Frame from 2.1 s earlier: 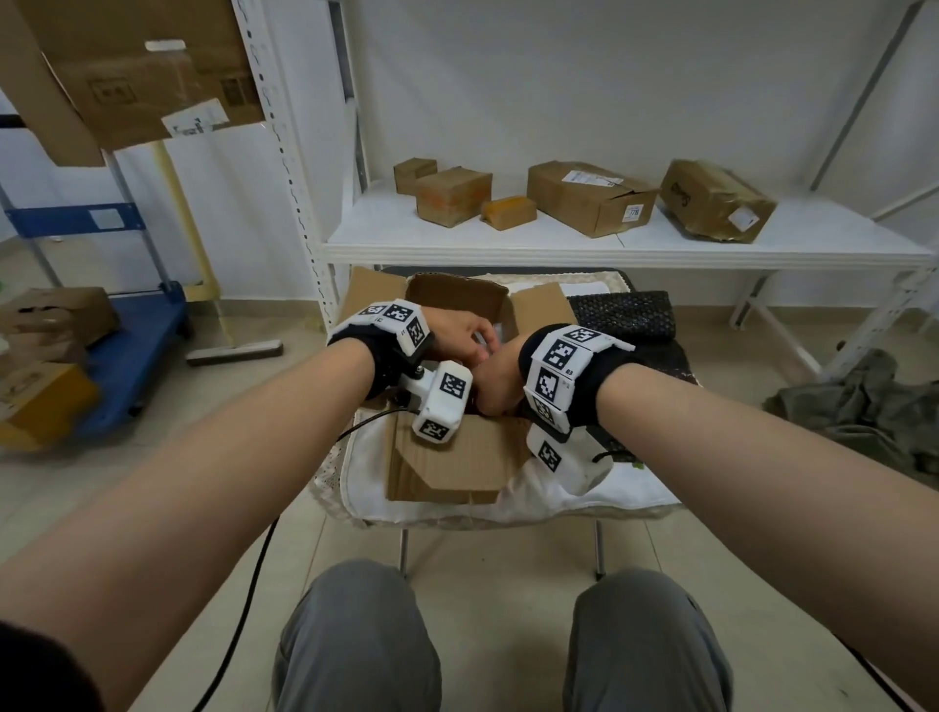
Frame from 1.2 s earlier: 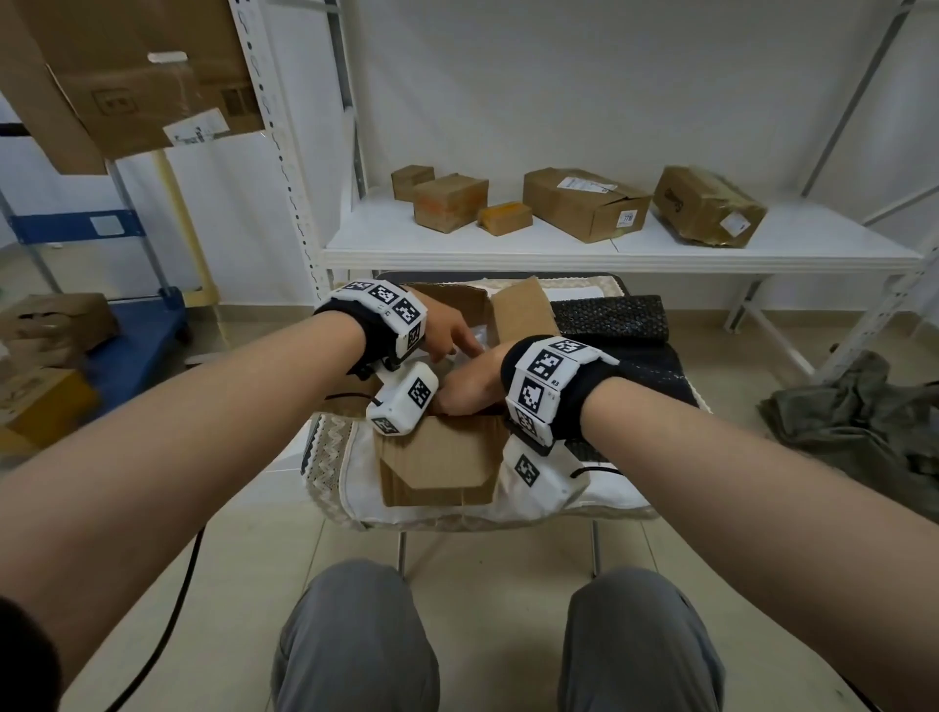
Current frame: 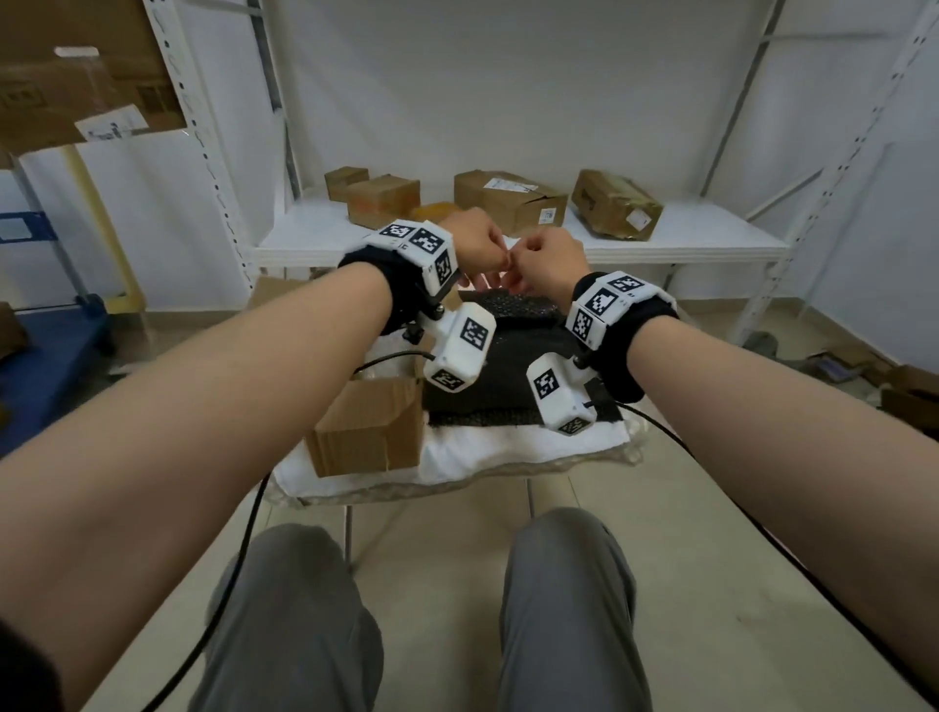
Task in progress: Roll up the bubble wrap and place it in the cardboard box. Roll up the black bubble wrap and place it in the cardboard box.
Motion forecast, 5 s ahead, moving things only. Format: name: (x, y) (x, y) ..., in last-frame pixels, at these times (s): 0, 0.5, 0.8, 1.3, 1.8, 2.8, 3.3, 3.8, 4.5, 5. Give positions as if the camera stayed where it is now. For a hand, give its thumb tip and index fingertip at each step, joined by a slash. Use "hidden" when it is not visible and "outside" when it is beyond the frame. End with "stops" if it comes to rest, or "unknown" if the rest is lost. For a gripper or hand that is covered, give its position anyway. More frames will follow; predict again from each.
black bubble wrap sheet: (514, 360) (514, 360) (514, 360) (570, 340) (618, 340) (599, 350) (596, 345) (633, 318) (635, 355) (648, 356)
left hand: (505, 262)/(508, 272) (594, 354)/(582, 355) (565, 395)/(546, 372) (522, 398)/(524, 386) (564, 372)/(561, 375) (562, 402)/(557, 397) (567, 428)/(570, 402) (573, 358)/(584, 361) (587, 381)/(568, 372) (629, 411)/(605, 419)
right hand: (522, 255)/(506, 270) (594, 327)/(586, 342) (588, 370)/(588, 378) (590, 380)/(591, 389) (613, 356)/(638, 331) (609, 400)/(650, 391) (608, 387)/(645, 388) (595, 329)/(570, 348) (598, 377)/(603, 381) (629, 403)/(622, 407)

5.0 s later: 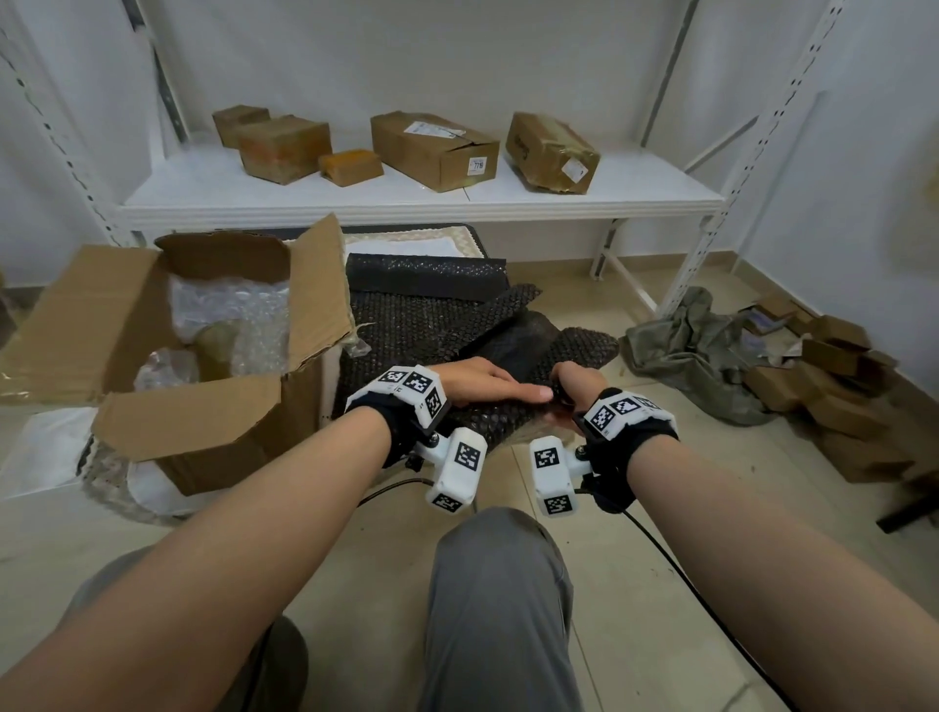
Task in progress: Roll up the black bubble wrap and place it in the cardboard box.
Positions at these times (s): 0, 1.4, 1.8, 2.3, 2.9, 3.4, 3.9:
black bubble wrap sheet: (528, 360) (496, 370) (498, 364) (474, 328) (493, 357) (498, 341) (501, 346)
left hand: (551, 394)/(529, 400) (485, 407)/(478, 374) (501, 427)/(475, 373) (436, 345)/(444, 353) (467, 359)/(435, 347) (466, 359)/(449, 358) (465, 334)/(473, 311)
right hand: (556, 378)/(551, 383) (508, 342)/(516, 338) (526, 341)/(523, 332) (498, 331)/(503, 344) (495, 358)/(505, 354) (502, 349)/(506, 332) (500, 349)/(497, 335)

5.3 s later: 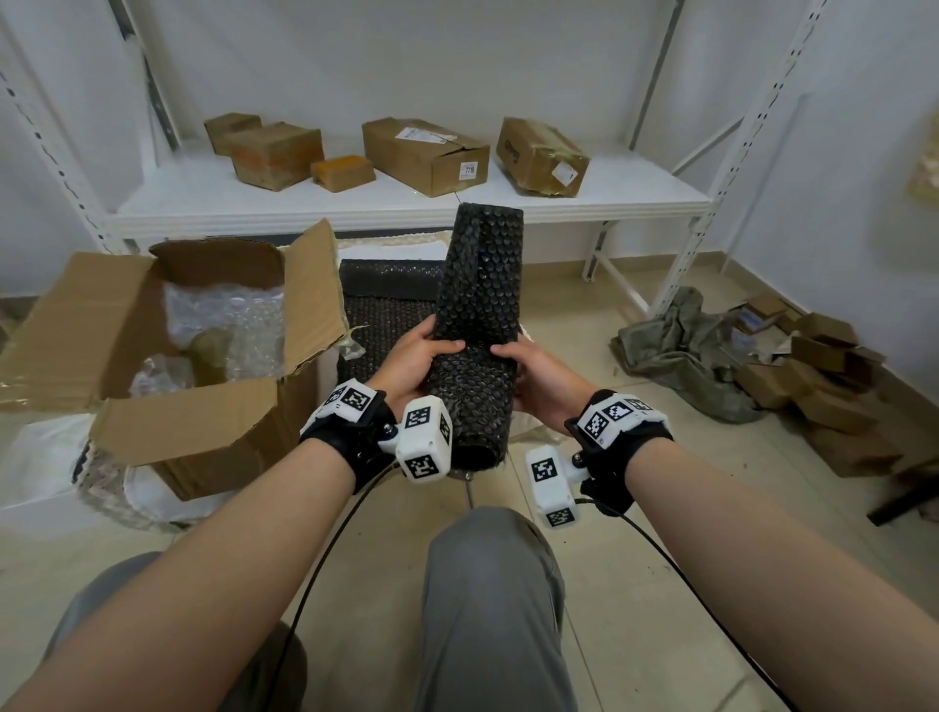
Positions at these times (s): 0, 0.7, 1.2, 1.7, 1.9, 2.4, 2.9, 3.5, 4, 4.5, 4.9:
black bubble wrap sheet: (477, 335) (484, 374) (483, 374) (484, 376) (487, 376) (488, 376) (491, 380) (509, 306) (391, 207) (246, 220) (216, 246)
left hand: (462, 349)/(467, 318) (450, 362)/(480, 341) (452, 331)/(487, 346) (487, 345)/(466, 329) (487, 345)/(462, 324) (486, 349)/(483, 353) (484, 323)/(484, 355) (526, 291)/(500, 289) (381, 198)/(388, 191) (229, 219)/(237, 203) (202, 277)/(197, 232)
right hand: (488, 348)/(479, 338) (516, 335)/(473, 362) (487, 327)/(499, 323) (489, 330)/(511, 328) (492, 343)/(514, 326) (499, 350)/(518, 330) (499, 337)/(486, 351) (524, 269)/(516, 286) (412, 175)/(406, 200) (253, 203)/(277, 197) (181, 232)/(224, 215)

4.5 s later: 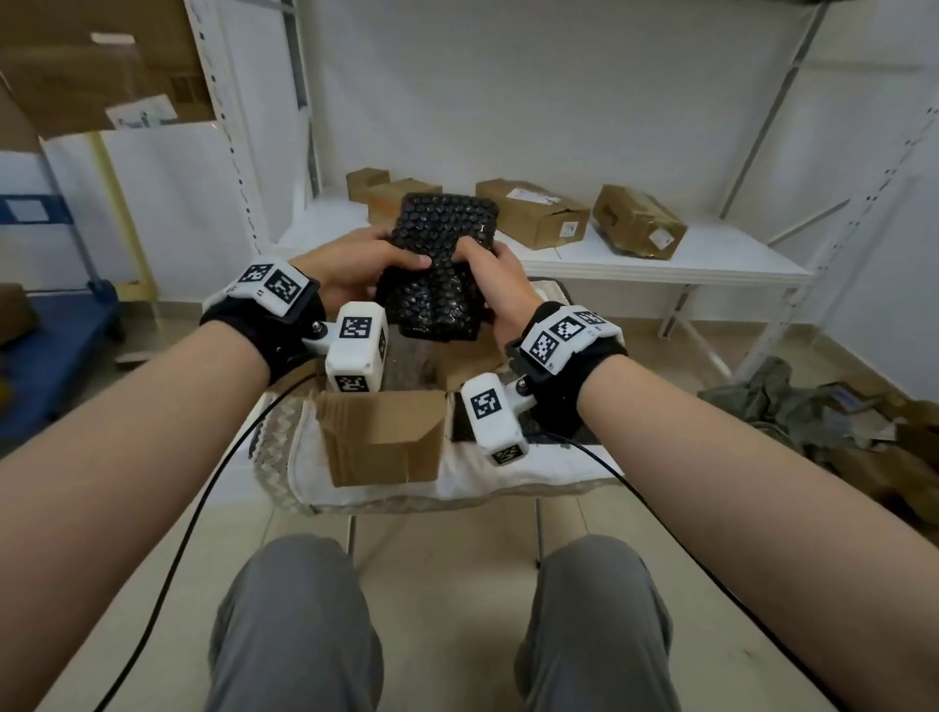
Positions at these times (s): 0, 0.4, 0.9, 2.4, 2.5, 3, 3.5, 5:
black bubble wrap sheet: (437, 264) (404, 282) (396, 301) (396, 308) (398, 311) (387, 328) (383, 335) (351, 350)
left hand: (430, 263)/(432, 251) (388, 304)/(383, 269) (386, 297)/(364, 312) (366, 258)/(364, 230) (373, 270)/(369, 235) (373, 294)/(337, 290) (344, 323)/(351, 303) (368, 331)/(351, 306)
right hand: (451, 253)/(458, 248) (396, 270)/(414, 259) (394, 283)/(400, 285) (413, 320)/(421, 317) (411, 321)/(416, 316) (361, 302)/(375, 311) (372, 307)/(395, 315) (360, 364)/(369, 358)

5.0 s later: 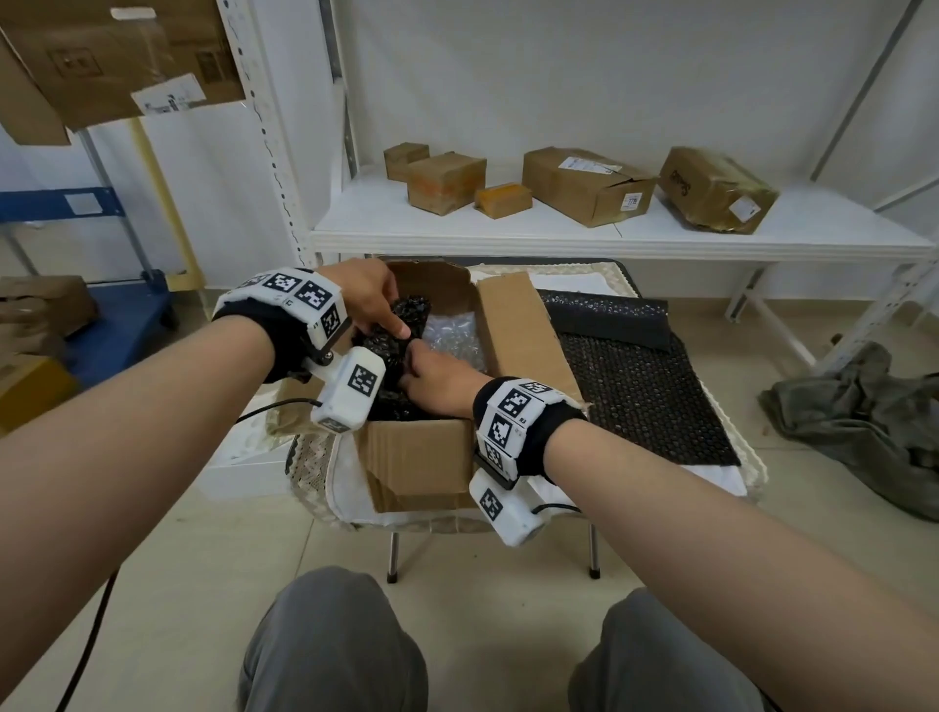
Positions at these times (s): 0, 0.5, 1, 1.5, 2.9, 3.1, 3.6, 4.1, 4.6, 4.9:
black bubble wrap sheet: (392, 357) (388, 364) (379, 370) (370, 375) (388, 369) (384, 369) (393, 371) (391, 374) (381, 362) (374, 367)
left hand: (409, 335)/(391, 305) (401, 332)/(399, 311) (376, 341)/(374, 326) (383, 361)/(370, 332) (401, 352)/(417, 328) (403, 372)/(418, 329) (399, 383)/(410, 332) (397, 368)/(403, 329) (383, 345)/(387, 314) (396, 342)/(387, 318)
right hand: (402, 374)/(411, 364) (389, 378)/(413, 351) (370, 395)/(390, 370) (364, 416)/(390, 410) (409, 386)/(409, 352) (412, 377)/(414, 343) (413, 370)/(424, 339) (391, 372)/(416, 355) (368, 392)/(391, 395) (374, 414)/(389, 418)

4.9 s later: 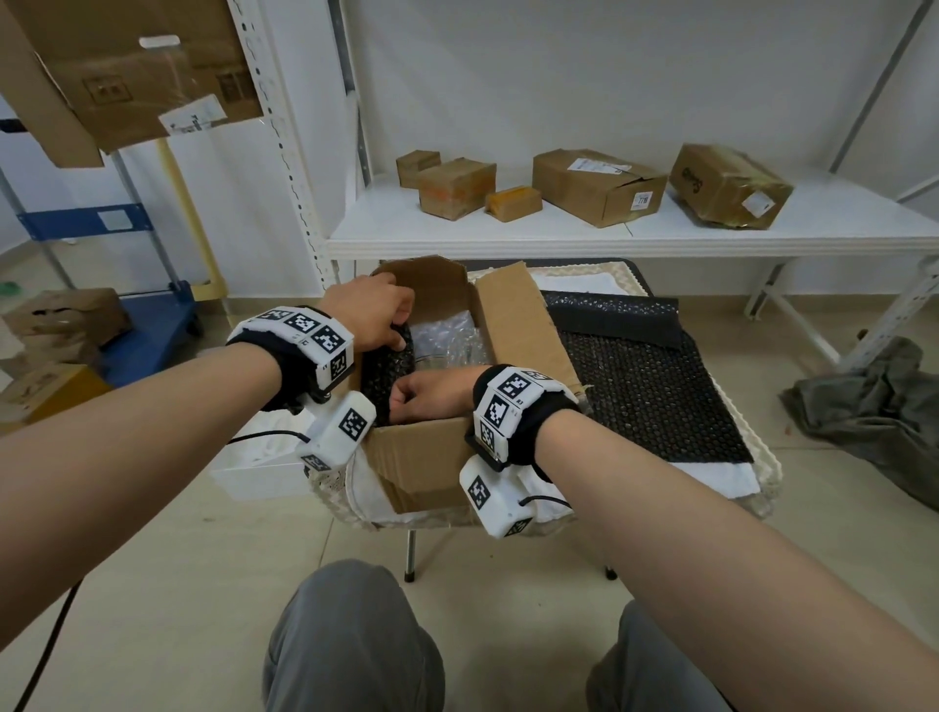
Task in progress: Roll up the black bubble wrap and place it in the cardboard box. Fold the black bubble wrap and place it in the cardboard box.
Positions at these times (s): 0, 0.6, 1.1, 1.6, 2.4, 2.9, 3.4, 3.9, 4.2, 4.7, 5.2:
open cardboard box: (437, 411) (437, 411) (437, 411) (437, 411) (437, 411) (433, 396) (434, 364) (450, 368) stops
black bubble wrap sheet: (383, 367) (387, 373) (394, 372) (400, 363) (399, 357) (402, 333) stops
left hand: (407, 345)/(398, 321) (411, 351)/(403, 327) (373, 366)/(379, 337) (390, 384)/(388, 345) (388, 380)/(387, 326) (369, 371)/(377, 306) (395, 357)/(382, 295) (469, 306)/(454, 289) (573, 297)/(574, 299) (648, 389)/(651, 391) (618, 447)/(619, 415)
right hand: (386, 414)/(401, 417) (398, 407)/(404, 408) (393, 407)/(406, 424) (387, 407)/(406, 427) (462, 336)/(463, 332) (468, 349)/(505, 297) (472, 321)/(502, 298) (515, 294)/(535, 288) (591, 307)/(586, 315) (693, 385)/(683, 388) (674, 369)/(669, 371)

